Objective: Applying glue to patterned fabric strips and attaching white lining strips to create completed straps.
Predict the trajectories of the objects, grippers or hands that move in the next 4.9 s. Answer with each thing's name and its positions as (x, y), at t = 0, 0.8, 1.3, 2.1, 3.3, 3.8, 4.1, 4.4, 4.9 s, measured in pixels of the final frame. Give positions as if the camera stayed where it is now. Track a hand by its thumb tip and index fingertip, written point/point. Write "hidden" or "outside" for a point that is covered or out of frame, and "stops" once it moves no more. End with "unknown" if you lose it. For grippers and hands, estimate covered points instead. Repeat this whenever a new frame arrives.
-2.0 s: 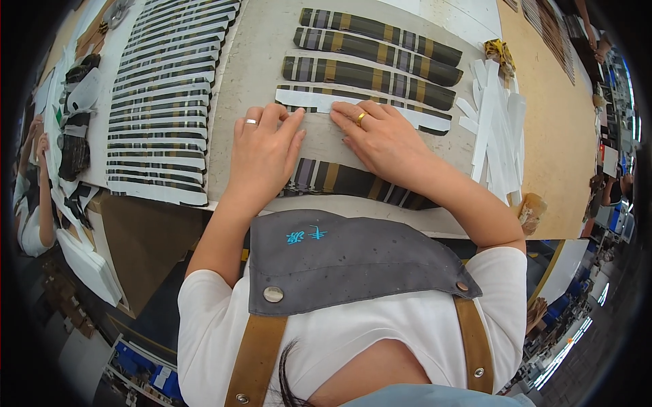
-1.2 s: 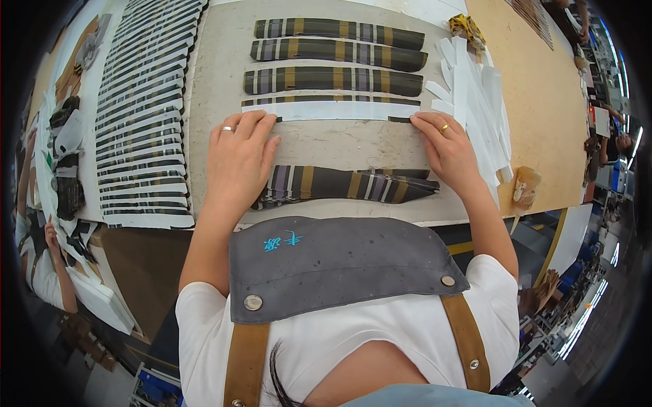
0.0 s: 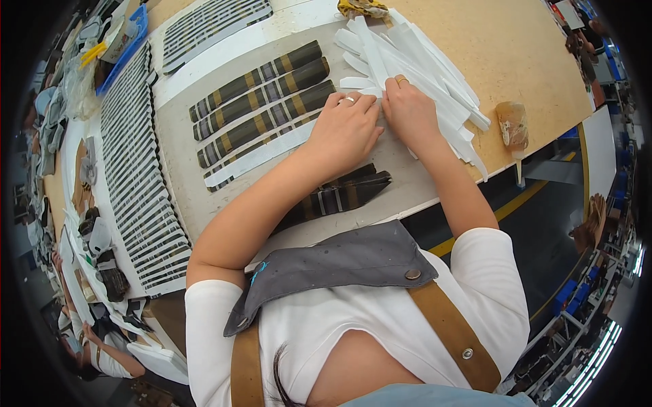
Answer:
white lining strip: (373, 55) (575, 113) (355, 112) (237, 182) (273, 124) (273, 126) (276, 122) (276, 123) (282, 122)
left hand: (376, 131)/(374, 108) (384, 125)/(382, 106) (389, 98)/(387, 80) (217, 157)/(233, 134) (215, 152)/(209, 149) (218, 151)/(211, 149) (216, 152)/(209, 149) (255, 156)/(250, 138) (259, 157)/(258, 138)
right hand: (384, 93)/(393, 94) (592, 115)/(584, 94) (423, 100)/(433, 95) (428, 105)/(439, 87) (278, 115)/(285, 108) (281, 117)/(285, 109) (280, 114)/(284, 109) (277, 118)/(283, 110) (323, 96)/(325, 83)

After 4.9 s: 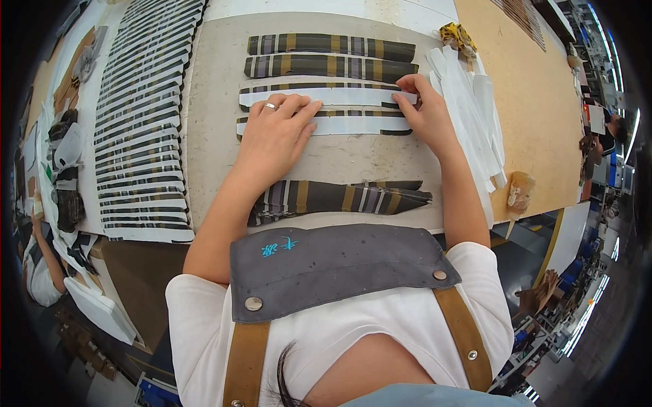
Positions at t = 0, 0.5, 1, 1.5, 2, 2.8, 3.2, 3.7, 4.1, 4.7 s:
white lining strip: hidden hidden hidden hidden hidden (441, 104) (386, 94) (322, 65) stops
left hand: (309, 124)/(316, 104) (310, 124)/(318, 104) (272, 116)/(276, 102) (270, 131)/(270, 111) (276, 127)/(271, 108) (282, 103)/(278, 91) (367, 105)/(372, 105) (277, 57)/(276, 53) (268, 65)/(266, 59) (272, 65)/(267, 58)
right hand: (395, 97)/(401, 85) (407, 97)/(409, 87) (351, 102)/(344, 90) (317, 120)/(296, 101) (356, 124)/(342, 108) (453, 132)/(459, 124) (424, 113)/(429, 101) (350, 64)/(358, 61) (344, 66)/(352, 63) (346, 67)/(353, 64)

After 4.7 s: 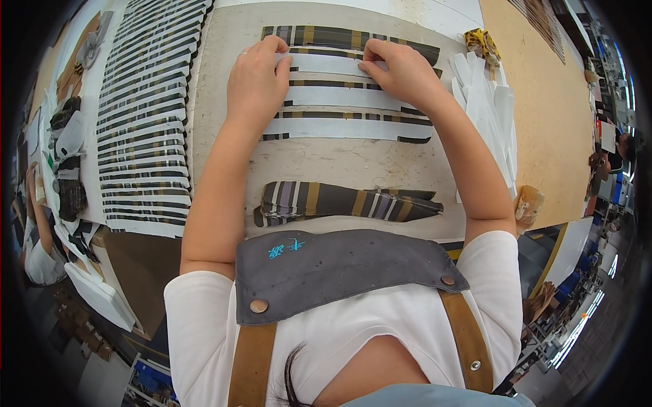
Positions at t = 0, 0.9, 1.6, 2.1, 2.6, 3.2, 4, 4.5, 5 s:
white lining strip: (341, 65) (350, 66) (345, 67) (346, 67) (349, 67) (348, 68) (359, 69) stops
left hand: (286, 57)/(281, 49) (327, 85)/(332, 68) (331, 88)/(341, 67) (332, 90)/(345, 71) (332, 90)/(344, 71) (329, 89)/(337, 70) (286, 94)/(284, 74) (295, 91)/(288, 73) (292, 88)/(292, 65)
right hand: (364, 65)/(372, 61) (364, 66)/(372, 59) (421, 77)/(423, 67) (422, 77)/(424, 67) (417, 75)/(420, 67) (418, 86)/(413, 75) (325, 89)/(311, 68) (329, 92)/(318, 67) (430, 100)/(429, 80)

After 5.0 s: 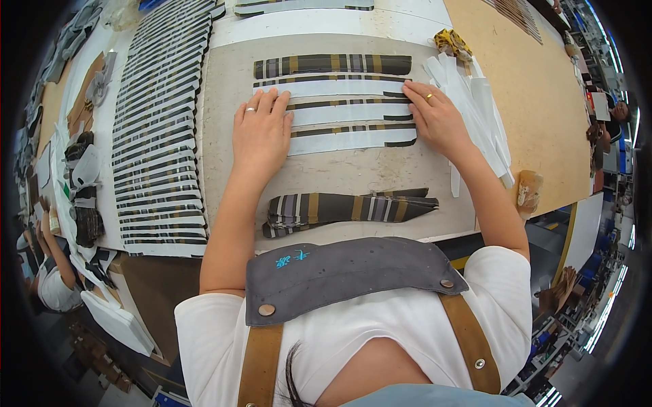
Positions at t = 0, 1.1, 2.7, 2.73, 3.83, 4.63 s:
white lining strip: hidden (443, 78) (443, 68) (422, 77) (329, 65) (330, 65)
left hand: (286, 114)/(284, 93) (307, 111)/(306, 93) (357, 108)/(354, 80) (362, 106)/(357, 75) (275, 68)/(269, 63) (315, 84)/(319, 71)
right hand: (411, 106)/(407, 88) (421, 101)/(418, 89) (452, 98)/(453, 93) (440, 92)/(440, 85) (346, 63)/(357, 61) (346, 66)/(356, 62)

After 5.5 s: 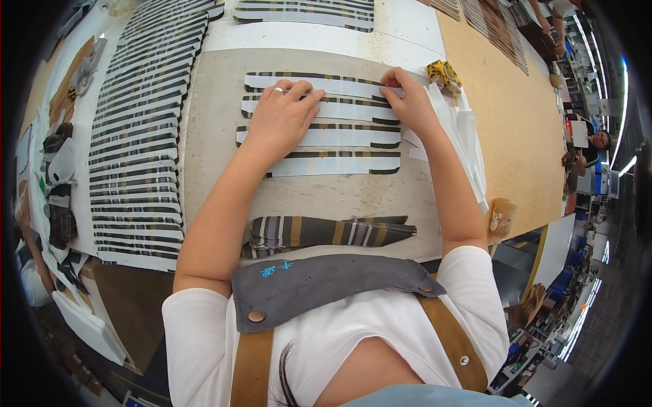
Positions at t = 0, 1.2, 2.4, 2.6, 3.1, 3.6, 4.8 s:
left hand: (313, 107)/(319, 92) (287, 81)/(292, 75) (279, 103)/(273, 86) (276, 102)/(273, 84) (274, 99)/(274, 85) (309, 102)/(304, 70) (281, 90)/(279, 69)
right hand: (384, 90)/(386, 83) (382, 102)/(375, 93) (312, 104)/(307, 88) (347, 104)/(343, 91) (395, 105)/(392, 97) (320, 91)/(320, 60) (367, 81)/(358, 65)

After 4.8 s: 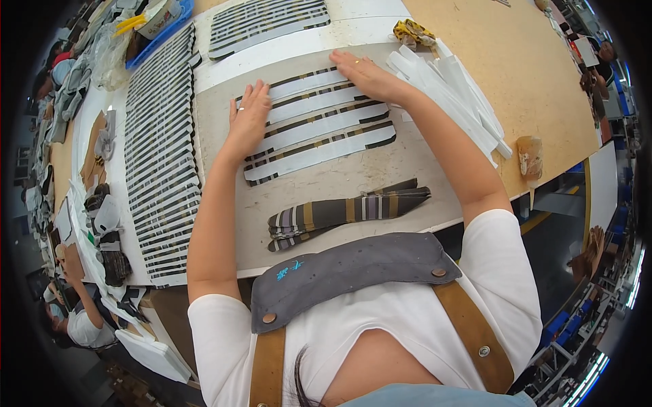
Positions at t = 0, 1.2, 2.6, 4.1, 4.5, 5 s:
plaid strap with white lining: (321, 152) (325, 151) (319, 137) (296, 98) (274, 48) (277, 47)
olive plaid fabric strip: (313, 118) (313, 118) (313, 118) (292, 81) (271, 37) (275, 38)
white lining strip: (315, 127) (315, 127) (315, 127) (291, 86) (271, 40) (275, 40)
left hand: (270, 103)/(265, 86) (280, 176)/(275, 156) (251, 155)/(244, 140) (221, 123)/(217, 118) (214, 63)/(208, 59) (220, 65)/(213, 62)
right hand: (341, 68)/(331, 57) (390, 133)/(393, 127) (386, 112)/(391, 108) (375, 72)/(378, 70) (325, 25)/(331, 21) (331, 25)/(338, 19)

